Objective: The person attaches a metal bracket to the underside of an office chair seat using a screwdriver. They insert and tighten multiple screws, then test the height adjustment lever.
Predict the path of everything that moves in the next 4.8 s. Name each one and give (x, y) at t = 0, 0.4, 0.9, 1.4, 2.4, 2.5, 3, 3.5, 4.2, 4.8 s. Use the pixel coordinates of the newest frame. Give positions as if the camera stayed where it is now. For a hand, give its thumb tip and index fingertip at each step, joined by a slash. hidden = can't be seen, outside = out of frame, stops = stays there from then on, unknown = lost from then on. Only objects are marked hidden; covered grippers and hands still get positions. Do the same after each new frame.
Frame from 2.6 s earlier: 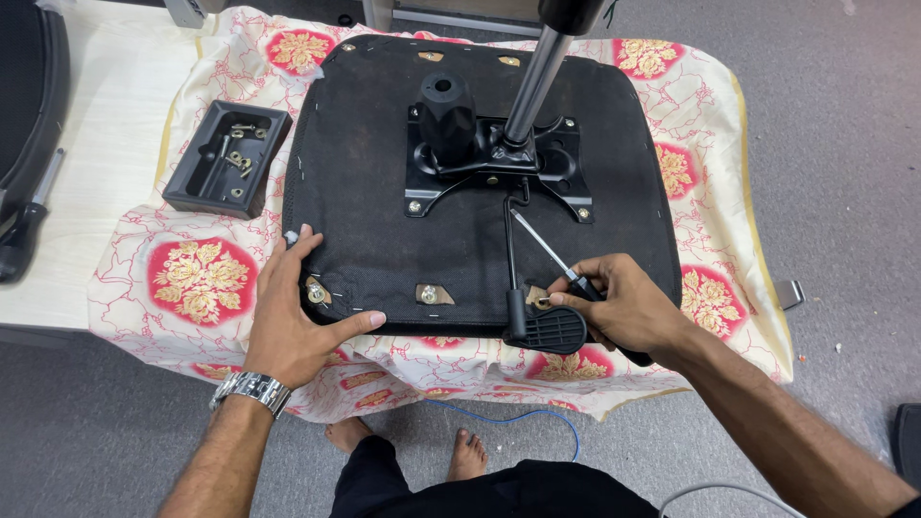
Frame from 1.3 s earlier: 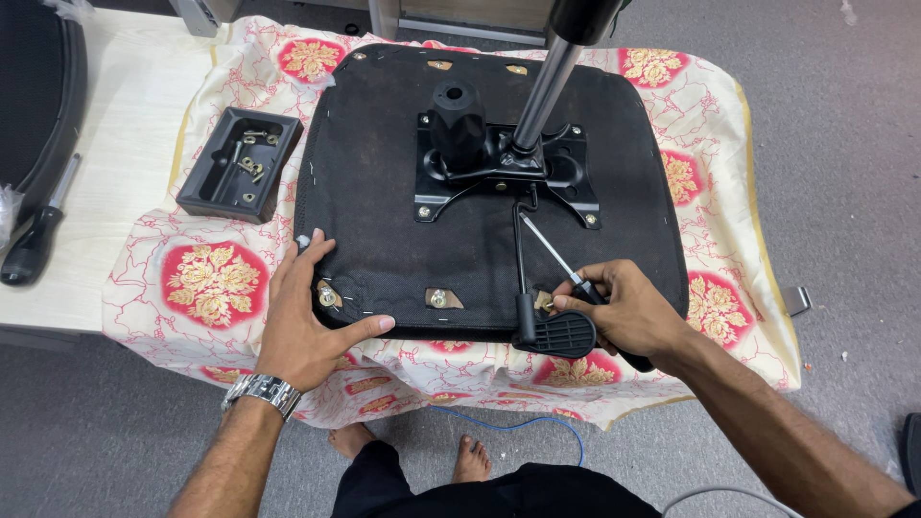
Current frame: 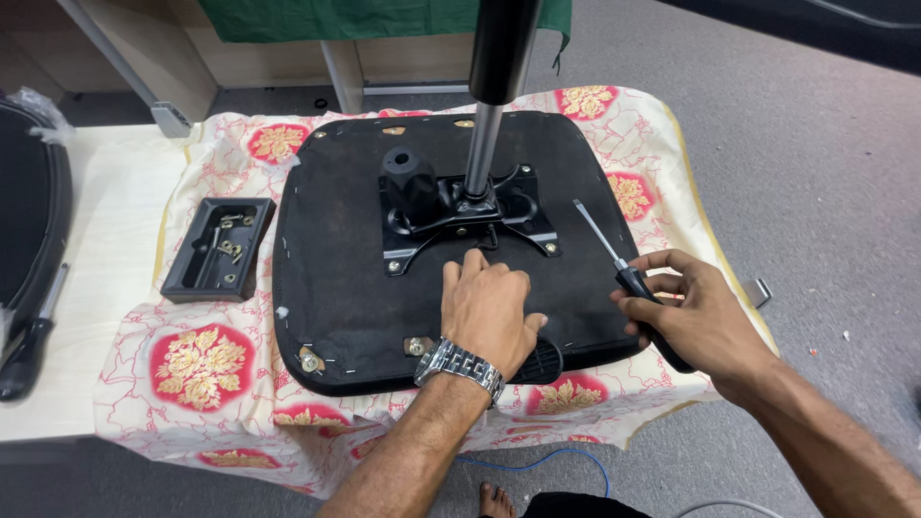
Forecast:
black-handled flathead screwdriver: (635, 285) (655, 293) (629, 291) (569, 284) (557, 287) (558, 284) (578, 268) (572, 277) (549, 278) (549, 274)
left hand: (542, 321)/(519, 304) (539, 328)/(521, 312) (512, 317)/(503, 303) (446, 345)/(450, 340) (519, 330)/(510, 317) (525, 329)/(515, 316) (523, 333)/(520, 310) (523, 332)/(510, 319) (521, 334)/(512, 325) (536, 318)/(522, 276)
right hand: (620, 301)/(629, 274) (636, 319)/(649, 286) (640, 318)/(643, 284) (584, 298)/(567, 275) (575, 292)/(555, 275) (570, 293)/(554, 272) (597, 274)/(584, 255) (590, 285)/(577, 262) (557, 294)/(553, 263) (550, 237)/(583, 237)

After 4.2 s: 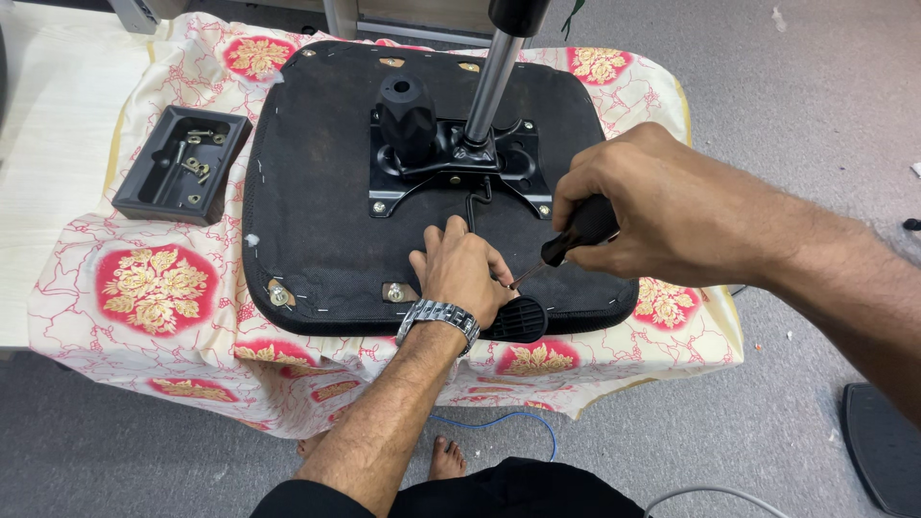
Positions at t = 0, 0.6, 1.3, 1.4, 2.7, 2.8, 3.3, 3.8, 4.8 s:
black-handled flathead screwdriver: (566, 242) (563, 239) (562, 214) (566, 219) (570, 224) (572, 222) (570, 230) (562, 219) (596, 215)
small brass screw with washer: hidden hidden (528, 297) (547, 298) (564, 302) (556, 301) (547, 304) (546, 302) (556, 303)
left hand: (516, 299)/(508, 289) (540, 284)/(531, 239) (563, 252)/(548, 223) (559, 251)/(551, 203) (562, 251)/(566, 208) (560, 254)/(564, 202) (617, 173)/(614, 161) (590, 164)/(607, 145) (578, 179)/(559, 192)
right hand: (572, 260)/(571, 227) (572, 199)/(606, 204) (553, 215)/(616, 213) (540, 216)/(548, 173) (570, 226)/(561, 194) (555, 230)/(584, 194) (548, 248)/(565, 198) (527, 261)/(545, 250) (573, 240)/(576, 209)

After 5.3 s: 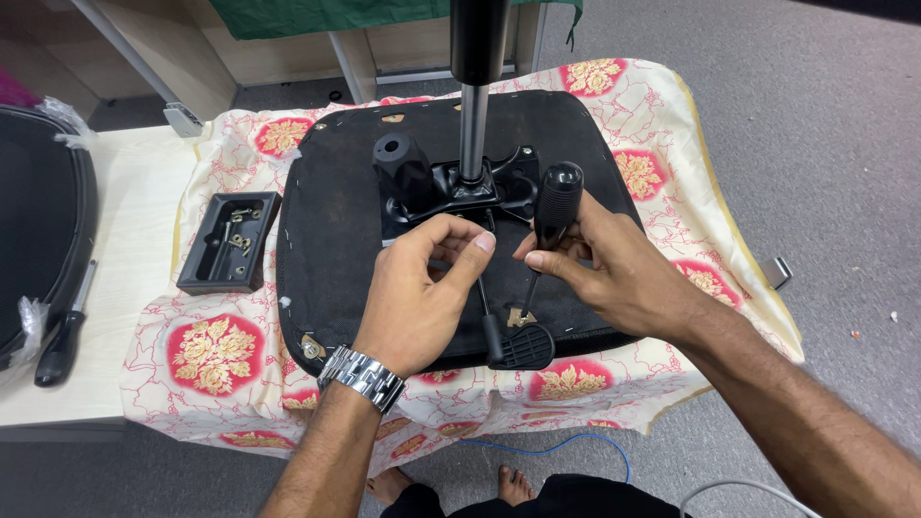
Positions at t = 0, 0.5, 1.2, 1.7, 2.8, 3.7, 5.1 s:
black-handled flathead screwdriver: (548, 235) (551, 229) (550, 233) (544, 235) (546, 244) (547, 244) (533, 250)
left hand: (490, 240)/(486, 242) (493, 257)/(489, 252) (496, 256)/(493, 252) (578, 225)/(556, 178) (574, 218)/(547, 153) (572, 219)/(545, 151) (541, 216)/(555, 183)
right hand: (530, 259)/(534, 227) (530, 255)/(549, 214) (530, 257)/(546, 215) (527, 272)/(539, 239) (529, 299)/(566, 271) (528, 275)/(550, 259) (506, 284)/(529, 278)

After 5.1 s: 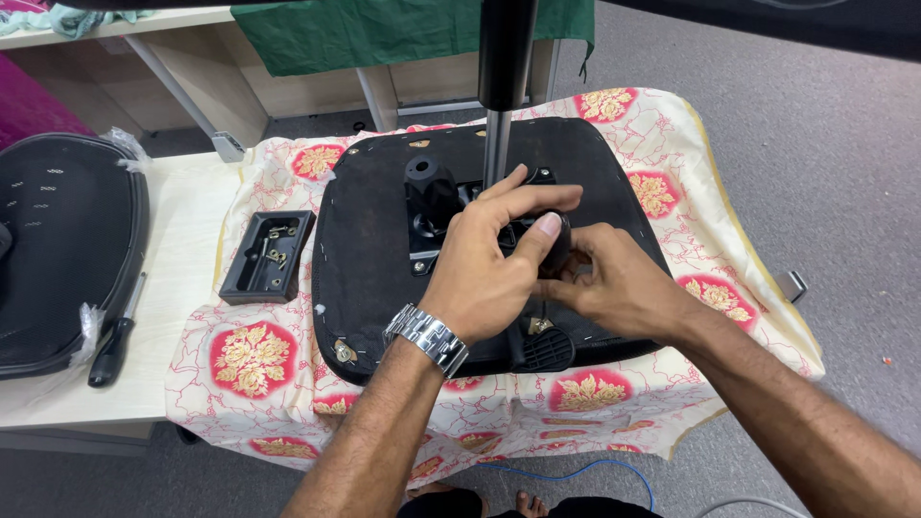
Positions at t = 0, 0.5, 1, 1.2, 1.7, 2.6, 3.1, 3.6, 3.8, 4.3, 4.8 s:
black-handled flathead screwdriver: (551, 256) (548, 250) (544, 258) (555, 254) (546, 252) (547, 253) (551, 251) (542, 240) (543, 243) (524, 239) (533, 225)
left hand: (558, 223)/(571, 194) (556, 222)/(560, 194) (577, 239)/(585, 186) (578, 243)/(572, 205) (554, 207)/(569, 184) (571, 220)/(548, 194) (559, 219)/(577, 190) (545, 201)/(570, 168) (568, 207)/(556, 180) (525, 199)/(530, 183) (510, 184)/(509, 182)
right hand: (526, 289)/(548, 284) (532, 284)/(543, 286) (527, 302)/(542, 291) (525, 296)/(561, 273) (523, 288)/(543, 279) (528, 296)/(561, 272) (521, 294)/(555, 283) (530, 288)/(537, 280) (534, 290)/(576, 280) (520, 289)/(546, 277) (536, 262)/(546, 254)

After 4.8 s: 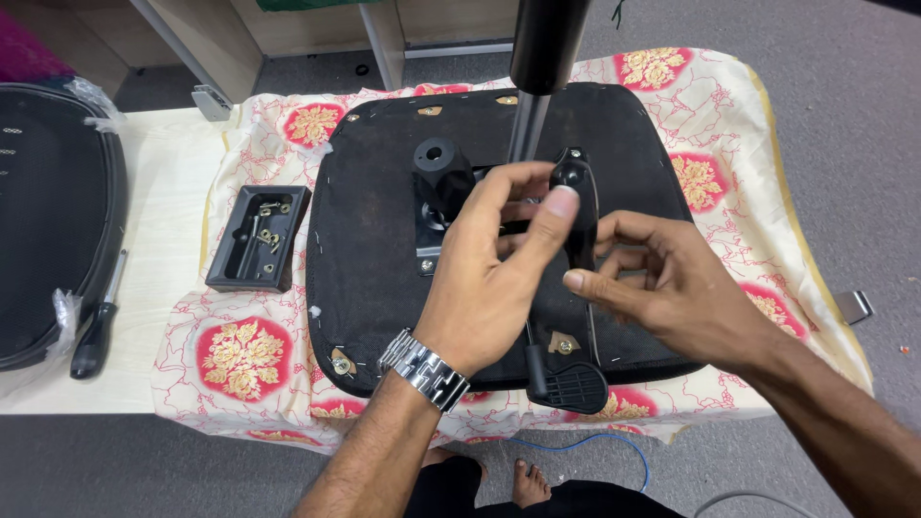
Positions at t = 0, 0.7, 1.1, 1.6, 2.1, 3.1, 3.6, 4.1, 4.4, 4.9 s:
black-handled flathead screwdriver: (580, 248) (639, 284) (622, 289) (598, 276) (609, 281) (597, 280) (592, 278) (606, 279) (628, 262) (631, 267)
left hand: (562, 206)/(555, 193) (485, 353)/(491, 338) (478, 350)/(490, 343) (515, 311)/(507, 293) (631, 256)/(629, 226) (599, 234)/(598, 206) (598, 237)/(616, 213) (628, 261)/(592, 238) (559, 256)/(546, 254) (525, 297)/(521, 292)
right hand: (578, 287)/(589, 275) (623, 313)/(614, 286) (610, 327)/(591, 303) (582, 320)/(603, 298) (598, 314)/(607, 312) (580, 311)/(599, 310) (576, 323)/(591, 316) (590, 311)/(612, 299) (600, 297)/(619, 285) (597, 299)/(618, 284)

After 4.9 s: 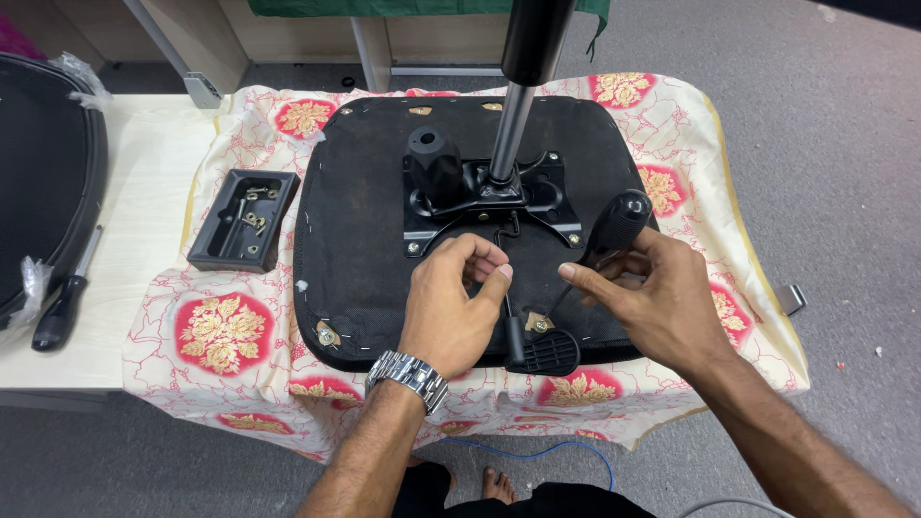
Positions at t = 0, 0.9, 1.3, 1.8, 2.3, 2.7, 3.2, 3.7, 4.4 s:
black-handled flathead screwdriver: (599, 248) (572, 265) (559, 269) (554, 259) (588, 247) (590, 249) (559, 267) (576, 265) (557, 252)
left hand: (505, 272)/(502, 269) (619, 271)/(580, 220) (574, 230)/(587, 208) (594, 242)/(565, 211) (592, 237)/(569, 195) (589, 230)/(566, 209) (633, 239)/(589, 222) (613, 262)/(600, 219) (598, 239)/(577, 200)
right hand: (569, 275)/(587, 264) (547, 288)/(564, 257) (526, 312)/(547, 297) (538, 305)/(569, 306) (557, 286)/(563, 274) (555, 286)/(567, 279) (537, 301)/(555, 289) (553, 289)/(548, 270) (544, 295)/(565, 281)

